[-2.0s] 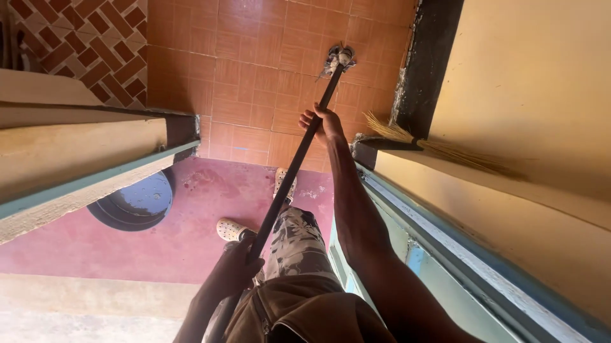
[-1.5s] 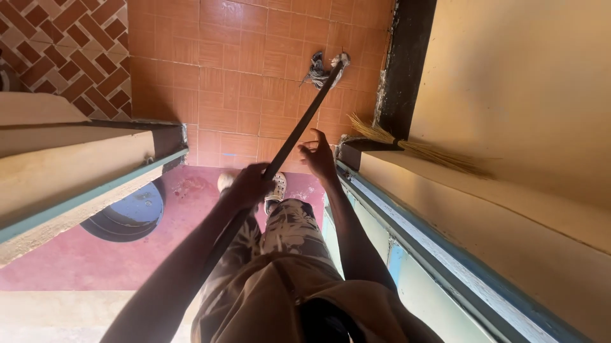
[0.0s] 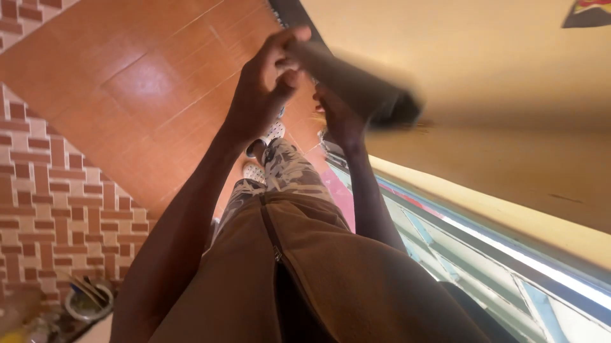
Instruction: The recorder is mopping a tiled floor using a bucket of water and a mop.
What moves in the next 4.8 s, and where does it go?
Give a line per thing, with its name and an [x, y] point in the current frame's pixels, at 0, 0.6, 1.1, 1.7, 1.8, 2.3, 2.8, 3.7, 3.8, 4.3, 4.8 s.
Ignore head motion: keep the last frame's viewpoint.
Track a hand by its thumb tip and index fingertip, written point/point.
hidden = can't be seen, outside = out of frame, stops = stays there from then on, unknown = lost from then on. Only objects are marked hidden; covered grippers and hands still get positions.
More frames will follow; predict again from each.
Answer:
long-handled mop with grey rag head: [320, 65] [353, 76] [189, 101] [179, 83] [174, 115] [186, 175] [163, 216] [102, 35] [121, 46] [152, 150] [99, 94]
left hand: [294, 64]/[304, 38] [346, 97]/[347, 84] [223, 129]/[233, 135] [231, 105]/[230, 100] [210, 123]/[212, 119] [209, 162]/[215, 156] [190, 207]/[200, 201] [150, 52]/[147, 51] [165, 65]/[164, 64] [183, 163]/[192, 153] [131, 109]/[130, 103]
right hand: [321, 97]/[318, 86] [463, 97]/[468, 103] outside/[114, 135] outside/[49, 331] outside outside outside [119, 135]/[71, 157] [112, 148]/[62, 172] [19, 321]/outside [133, 288]/[91, 292]

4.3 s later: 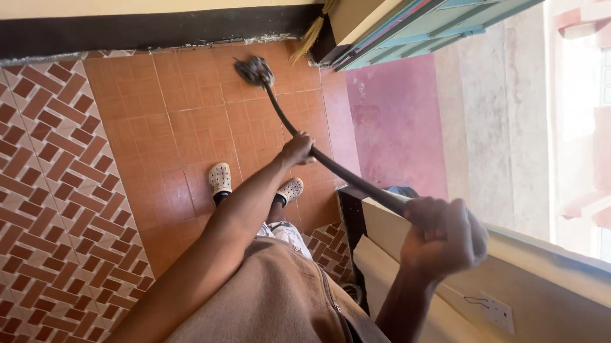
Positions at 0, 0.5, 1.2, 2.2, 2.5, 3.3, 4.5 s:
long-handled mop with grey rag head: [319, 155] [262, 172] [360, 177] [235, 181] [274, 164] [371, 198] [373, 191]
left hand: [313, 160]/[307, 151] [261, 172]/[256, 171] [338, 175]/[337, 174] [242, 167]/[232, 175] [274, 161]/[272, 164] [361, 197]/[358, 198] [354, 185]/[355, 183]
right hand: [453, 205]/[443, 234] [434, 184]/[424, 205] [542, 237]/[528, 259] [388, 172]/[383, 197] [443, 167]/[431, 189] [584, 295]/[564, 321] [533, 275]/[509, 298]

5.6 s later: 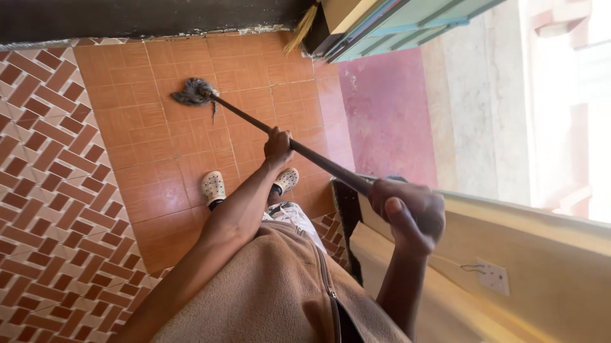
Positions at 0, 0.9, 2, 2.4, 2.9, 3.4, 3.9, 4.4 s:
long-handled mop with grey rag head: [297, 147] [302, 160] [326, 165] [291, 149] [214, 90] [310, 91] [209, 114] [188, 94]
left hand: [292, 146]/[290, 143] [293, 161]/[293, 159] [323, 166]/[319, 163] [285, 152]/[282, 146] [217, 98]/[207, 98] [303, 107]/[301, 106] [223, 124]/[216, 120] [205, 103]/[198, 101]
right hand: [394, 203]/[390, 221] [494, 193]/[478, 209] [513, 200]/[496, 229] [492, 202]/[470, 206] [364, 62]/[360, 96] [469, 101]/[445, 125] [394, 124]/[375, 152] [309, 72]/[286, 94]

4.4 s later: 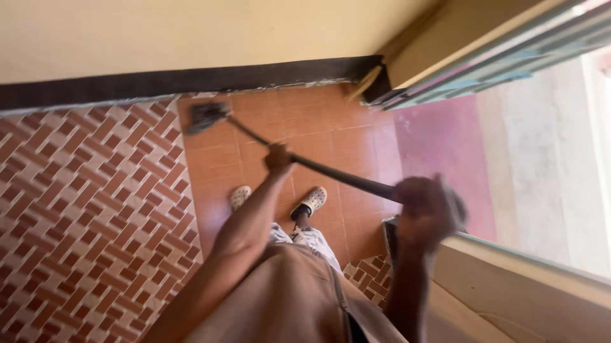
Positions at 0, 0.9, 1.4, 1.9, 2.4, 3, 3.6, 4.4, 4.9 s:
long-handled mop with grey rag head: [300, 160] [218, 174] [229, 174] [333, 190] [241, 162] [225, 191] [338, 240] [166, 214] [261, 198]
left hand: [293, 156]/[288, 154] [220, 170]/[217, 170] [232, 171]/[222, 162] [334, 190]/[331, 189] [250, 159]/[245, 161] [233, 184]/[227, 178] [332, 228]/[332, 225] [184, 197]/[172, 193] [279, 186]/[276, 180]
right hand: [440, 175]/[422, 192] [350, 175]/[334, 181] [326, 179]/[327, 208] [476, 240]/[448, 258] [394, 191]/[374, 204] [325, 200]/[324, 226] [522, 317]/outside [240, 216]/[245, 243] [307, 267]/[294, 278]

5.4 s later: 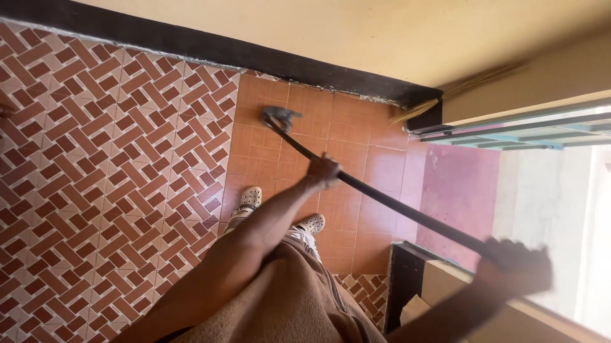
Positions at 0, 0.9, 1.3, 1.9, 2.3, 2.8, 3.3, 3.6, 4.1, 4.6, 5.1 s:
long-handled mop with grey rag head: [346, 178] [338, 166] [374, 220] [390, 178] [354, 200] [312, 192] [362, 194] [451, 229] [466, 259] [432, 250] [526, 250]
left hand: [335, 176]/[333, 174] [330, 165]/[324, 159] [351, 220]/[351, 218] [374, 174]/[368, 176] [343, 196]/[338, 194] [303, 190]/[299, 191] [334, 188]/[330, 190] [416, 220]/[413, 220] [430, 248]/[428, 248] [398, 239]/[394, 238] [486, 239]/[485, 239]
right hand: [522, 253]/[512, 256] [463, 212]/[437, 221] [561, 313]/outside [550, 298]/[528, 300] [577, 301]/[547, 300] [474, 248]/[461, 256] [507, 241]/[501, 258] outside outside [598, 322]/[600, 339] outside

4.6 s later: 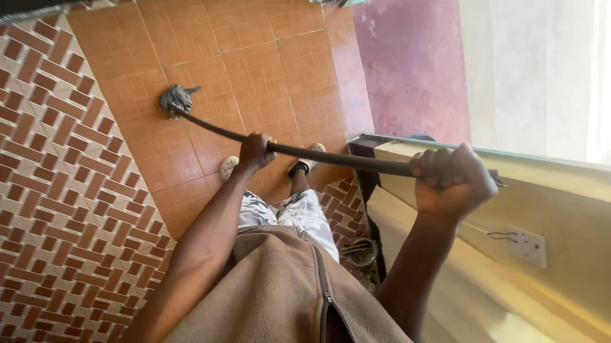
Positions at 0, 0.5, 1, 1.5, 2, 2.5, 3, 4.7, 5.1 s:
long-handled mop with grey rag head: [279, 148] [418, 96] [399, 124] [348, 156] [377, 117] [425, 99] [389, 157] [346, 182] [314, 157]
left hand: [277, 147]/[274, 148] [397, 101]/[395, 103] [382, 115]/[383, 119] [337, 155]/[333, 158] [364, 119]/[360, 122] [404, 106]/[403, 109] [375, 158]/[371, 162] [340, 181]/[333, 186] [300, 156]/[296, 158]
right hand: [465, 163]/[468, 186] outside/[597, 155] [583, 166]/[565, 202] outside/[609, 237] outside/[607, 180] outside/[604, 166] outside outside/[587, 261] [527, 113]/[528, 148]

